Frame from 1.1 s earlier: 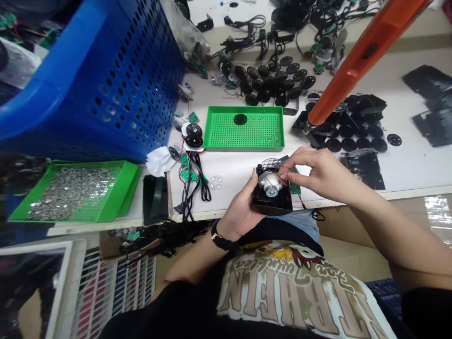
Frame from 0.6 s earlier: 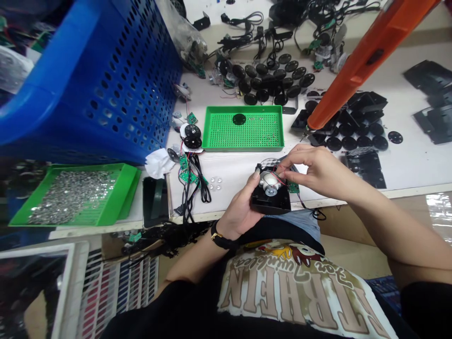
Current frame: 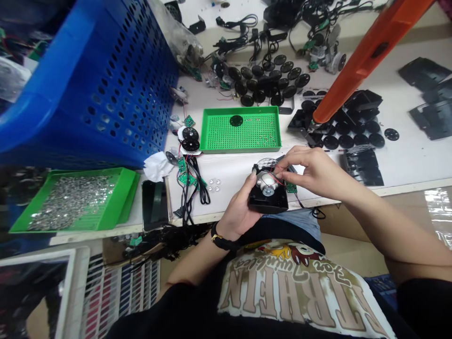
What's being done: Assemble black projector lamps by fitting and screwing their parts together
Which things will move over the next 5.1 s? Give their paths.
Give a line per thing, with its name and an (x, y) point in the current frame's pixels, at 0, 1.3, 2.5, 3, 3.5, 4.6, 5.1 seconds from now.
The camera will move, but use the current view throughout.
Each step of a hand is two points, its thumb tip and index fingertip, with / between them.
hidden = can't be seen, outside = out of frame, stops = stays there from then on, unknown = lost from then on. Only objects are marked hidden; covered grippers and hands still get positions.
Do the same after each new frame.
silver motor and lens assembly with wired circuit board and cord: (266, 184) (271, 186) (268, 182) (276, 170) (266, 180) stops
left hand: (257, 172)/(274, 172) (261, 174)/(273, 170) (255, 168)/(268, 167) (254, 169)/(267, 165) (252, 170)/(267, 168) (255, 170)/(270, 168) (256, 171)/(270, 170)
right hand: (279, 174)/(276, 177) (281, 176)/(278, 179) (282, 173)/(277, 175) (291, 165)/(288, 166) (278, 170)/(275, 172) stops

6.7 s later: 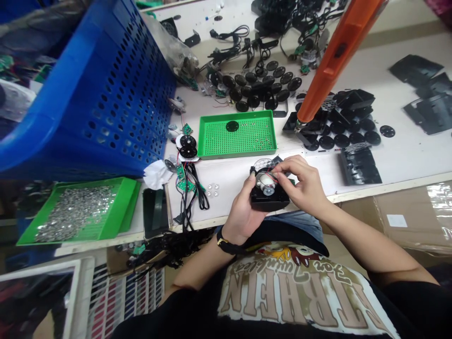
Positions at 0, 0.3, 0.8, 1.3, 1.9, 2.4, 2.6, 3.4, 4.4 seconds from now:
left hand: (254, 174)/(269, 172) (253, 173)/(265, 171) (251, 171)/(264, 168) (250, 171)/(265, 169) (253, 169)/(264, 168) (251, 171)/(261, 163) (251, 171)/(263, 166) (250, 171)/(263, 168) (245, 170)/(262, 168)

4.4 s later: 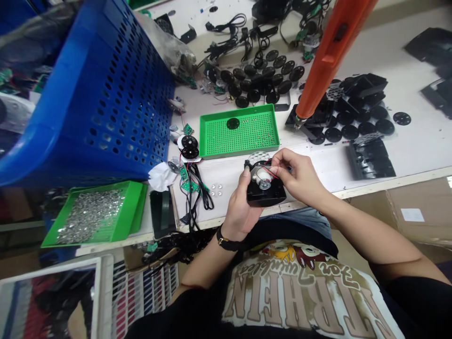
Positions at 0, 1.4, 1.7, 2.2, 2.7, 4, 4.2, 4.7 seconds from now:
black projector lamp housing: (266, 186) (264, 196) (262, 196) (263, 196) (261, 194) (260, 190) stops
silver motor and lens assembly with wired circuit board and cord: (263, 178) (266, 208) (264, 207) (265, 205) (260, 192) (258, 184) stops
left hand: (247, 169)/(264, 166) (263, 208)/(251, 176) (265, 208)/(252, 177) (267, 204)/(252, 178) (251, 178)/(256, 172) (238, 170)/(263, 164) stops
right hand: (273, 169)/(274, 170) (272, 210)/(271, 178) (271, 207)/(266, 180) (271, 203)/(264, 182) (262, 180)/(258, 186) (272, 165)/(267, 168) (270, 170)/(266, 167) (274, 169)/(269, 165)

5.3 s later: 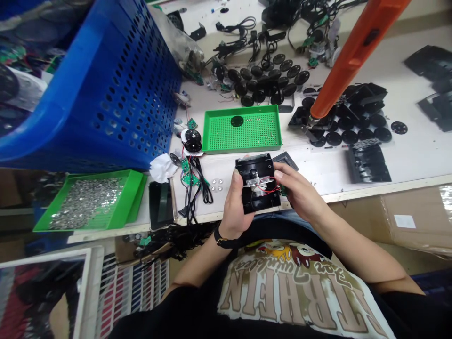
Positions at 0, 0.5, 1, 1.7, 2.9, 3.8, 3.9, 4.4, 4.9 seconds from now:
black projector lamp housing: (257, 184) (260, 188) (264, 192) stops
left hand: (235, 169)/(251, 158) (242, 172)/(253, 162) (242, 173)/(261, 163) (245, 172)/(267, 167) (243, 170)/(268, 171) (243, 170)/(269, 169) (243, 170)/(269, 169) (245, 170)/(268, 172) (253, 171)/(266, 174)
right hand: (272, 172)/(265, 167) (276, 187)/(270, 188) (278, 181)/(281, 186) (269, 179)/(274, 181) (270, 176)/(272, 177) (270, 176)/(271, 178) stops

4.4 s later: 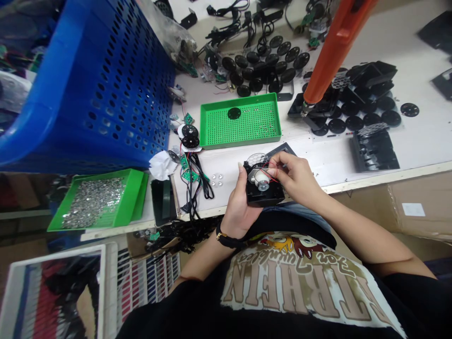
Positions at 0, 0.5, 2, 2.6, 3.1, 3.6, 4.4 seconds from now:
left hand: (243, 163)/(267, 165) (252, 164)/(265, 166) (252, 162)/(266, 165) (250, 161)/(267, 169) (250, 163)/(269, 166) (250, 164)/(269, 166) (255, 165)/(269, 167)

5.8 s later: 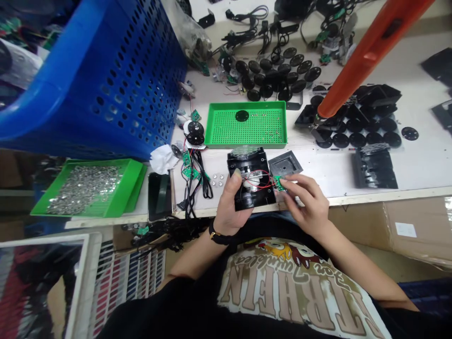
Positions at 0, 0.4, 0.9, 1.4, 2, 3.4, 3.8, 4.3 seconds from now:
left hand: (240, 169)/(249, 155) (237, 168)/(251, 160) (267, 202)/(241, 157) (265, 192)/(232, 155) (263, 190)/(238, 159) (250, 191)/(244, 161) (251, 183)/(243, 159) (262, 188)/(232, 162)
right hand: (288, 198)/(284, 184) (273, 197)/(260, 200) (272, 197)/(270, 198) (288, 202)/(283, 193) (277, 196)/(268, 188) (256, 197)/(245, 191) (276, 194)/(271, 180) (280, 190)/(273, 184)

